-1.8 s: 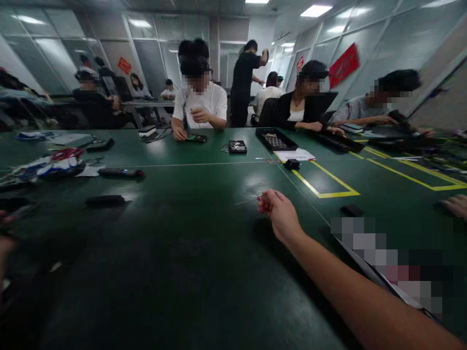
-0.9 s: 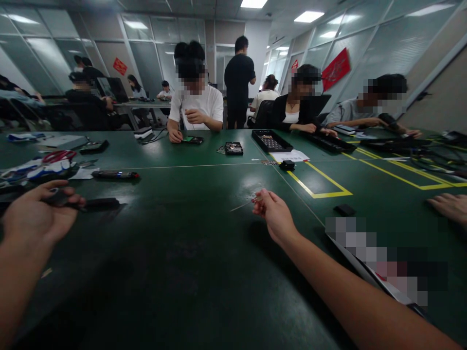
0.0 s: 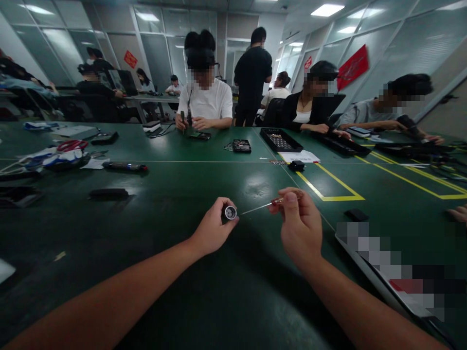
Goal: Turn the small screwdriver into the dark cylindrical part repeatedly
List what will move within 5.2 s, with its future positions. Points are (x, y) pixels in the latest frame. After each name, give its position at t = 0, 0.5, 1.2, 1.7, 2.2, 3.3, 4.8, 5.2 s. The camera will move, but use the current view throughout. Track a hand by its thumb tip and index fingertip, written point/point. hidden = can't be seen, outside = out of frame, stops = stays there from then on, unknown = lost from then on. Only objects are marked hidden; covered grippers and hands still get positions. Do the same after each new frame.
small red-handled screwdriver: (274, 202) (260, 204) (258, 210) (256, 208) (256, 208) (258, 206) (253, 207) (252, 207)
right hand: (288, 191)/(278, 195) (265, 199)/(262, 198) (267, 202)/(260, 201) (264, 204)/(258, 201) (264, 204)/(258, 203) (266, 202)/(258, 203) (258, 203)/(255, 203) (257, 205)/(253, 205)

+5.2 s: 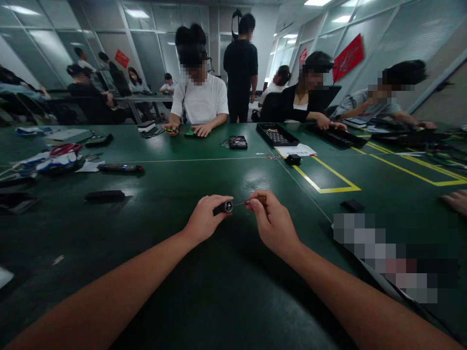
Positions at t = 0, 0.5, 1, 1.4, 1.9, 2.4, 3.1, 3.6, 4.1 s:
small red-handled screwdriver: (248, 202) (256, 198) (255, 200) (255, 198) (255, 200) (252, 200) (257, 198) (260, 194) (260, 194)
left hand: (229, 211)/(234, 199) (229, 212)/(233, 198) (228, 212)/(233, 198) (228, 212)/(233, 198) (227, 212)/(232, 198) (228, 213)/(233, 199) (227, 212)/(231, 198) (226, 205)/(229, 195) (240, 209)/(235, 205)
right hand: (252, 200)/(249, 200) (263, 193)/(259, 195) (260, 195)/(256, 197) (262, 195)/(258, 195) (261, 195)/(257, 196) (258, 197)/(255, 196) (261, 194)/(258, 196) (267, 190)/(264, 191) (266, 190)/(263, 191)

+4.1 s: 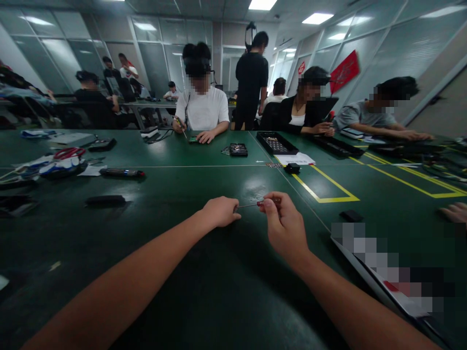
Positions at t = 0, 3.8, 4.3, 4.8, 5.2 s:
dark cylindrical part with silver rim: hidden hidden hidden (95, 190) (210, 208)
right hand: (266, 200)/(263, 201) (260, 205)/(256, 204) (260, 205)/(256, 204) (257, 205)/(253, 200) (262, 203)/(259, 196)

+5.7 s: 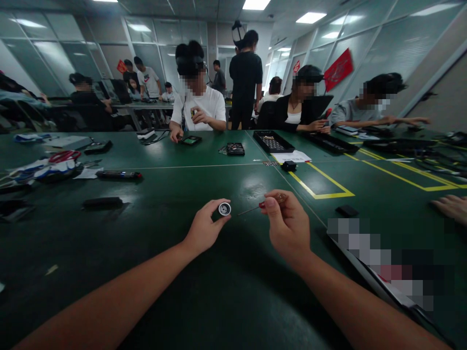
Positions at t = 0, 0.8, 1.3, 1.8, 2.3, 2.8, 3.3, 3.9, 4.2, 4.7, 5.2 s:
small red-handled screwdriver: (262, 205) (248, 212) (250, 210) (249, 210) (248, 213) (253, 206) (253, 203) (248, 206) (247, 213) (247, 209) (248, 207)
right hand: (267, 199)/(263, 199) (250, 214)/(246, 213) (257, 206)/(251, 208) (255, 206)/(249, 209) (252, 208)/(247, 214) (261, 199)/(255, 201) (263, 194)/(257, 199) (252, 204)/(249, 204) (251, 207)/(244, 210) (255, 204)/(248, 203) (254, 204)/(250, 203)

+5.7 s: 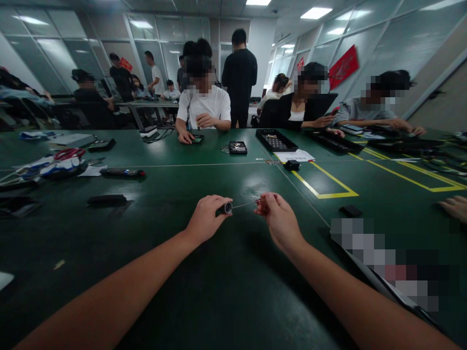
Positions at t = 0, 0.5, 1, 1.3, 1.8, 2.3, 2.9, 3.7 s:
small red-handled screwdriver: (258, 202) (251, 205) (251, 206) (249, 206) (255, 203) (253, 205) (253, 205) (256, 203)
dark cylindrical part with silver rim: (225, 208) (225, 210) (225, 209) (224, 209) (224, 209) (224, 211) (222, 208) (226, 224)
small round metal insert: hidden hidden hidden hidden hidden hidden (230, 210) (235, 230)
left hand: (229, 212)/(233, 202) (228, 212)/(233, 202) (229, 213)/(233, 202) (229, 214)/(232, 203) (228, 215)/(230, 202) (228, 215)/(231, 203) (226, 214)/(229, 203) (230, 230)/(233, 226)
right hand: (266, 190)/(262, 197) (256, 201)/(252, 203) (254, 202)/(251, 204) (253, 202)/(250, 204) (262, 199)/(257, 201) (258, 201)/(254, 202) (257, 199)/(254, 203) (259, 197)/(256, 200)

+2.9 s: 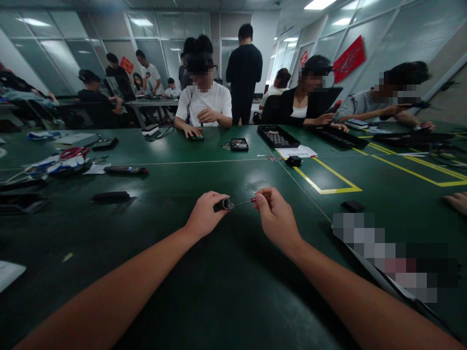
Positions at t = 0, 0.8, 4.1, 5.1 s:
dark cylindrical part with silver rim: (223, 204) (227, 219) hidden hidden
dark cylindrical part with silver rim: hidden hidden (41, 207) (97, 185)
small round metal insert: (231, 205) (236, 225) hidden hidden
left hand: (227, 209)/(230, 198) (231, 225)/(234, 221) (35, 208)/(35, 198) (99, 182)/(103, 176)

